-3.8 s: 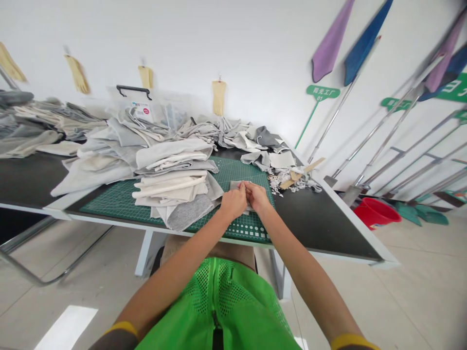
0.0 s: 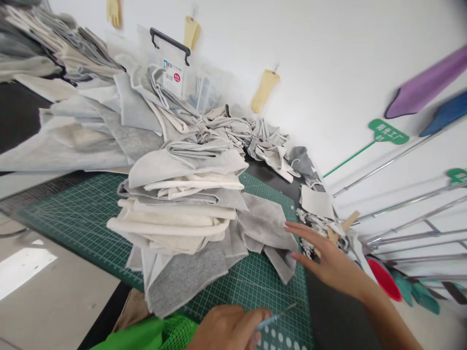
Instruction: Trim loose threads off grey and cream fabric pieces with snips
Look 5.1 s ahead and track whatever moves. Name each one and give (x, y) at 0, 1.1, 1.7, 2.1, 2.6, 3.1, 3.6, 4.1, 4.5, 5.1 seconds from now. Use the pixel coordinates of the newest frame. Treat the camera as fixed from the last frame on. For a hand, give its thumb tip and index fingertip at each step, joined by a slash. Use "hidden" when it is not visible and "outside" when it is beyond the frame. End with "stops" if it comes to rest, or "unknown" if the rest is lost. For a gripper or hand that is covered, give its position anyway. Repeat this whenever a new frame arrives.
grey fabric piece: (266, 228) (264, 220) (263, 218) stops
left hand: (260, 338)/(272, 318) (272, 246)/(269, 233) (273, 248)/(270, 232) (272, 248)/(270, 231) (273, 249)/(271, 233) (272, 249)/(269, 234) (271, 249)/(271, 233) stops

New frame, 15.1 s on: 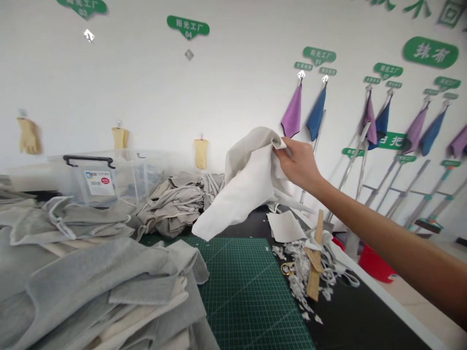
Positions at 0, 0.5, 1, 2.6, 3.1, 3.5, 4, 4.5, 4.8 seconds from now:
blue thread snips: hidden hidden outside hidden outside outside (265, 316) (260, 341) outside
cream fabric piece: (244, 180) outside outside outside outside (252, 341) outside outside outside
right hand: (279, 148)/(271, 149) outside outside outside outside/(281, 342) (273, 312)/(265, 304) (314, 330)/(294, 321) (268, 322)/(259, 318) (263, 322)/(259, 314)

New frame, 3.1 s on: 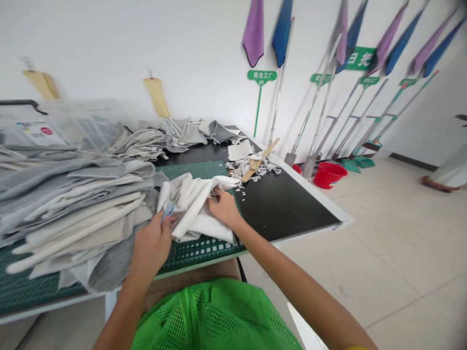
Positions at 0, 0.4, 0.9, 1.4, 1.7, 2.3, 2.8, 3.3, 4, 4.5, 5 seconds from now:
blue thread snips: (169, 210) (158, 209) (181, 171) (187, 190) (186, 197) stops
cream fabric piece: (198, 206) (192, 200) (189, 203) stops
left hand: (169, 220)/(173, 219) (159, 215)/(168, 213) (179, 182)/(185, 187) (188, 192)/(193, 196) stops
right hand: (208, 199)/(208, 195) (205, 184)/(201, 183) (201, 165)/(201, 172) (191, 180)/(186, 180) (190, 183)/(188, 180) stops

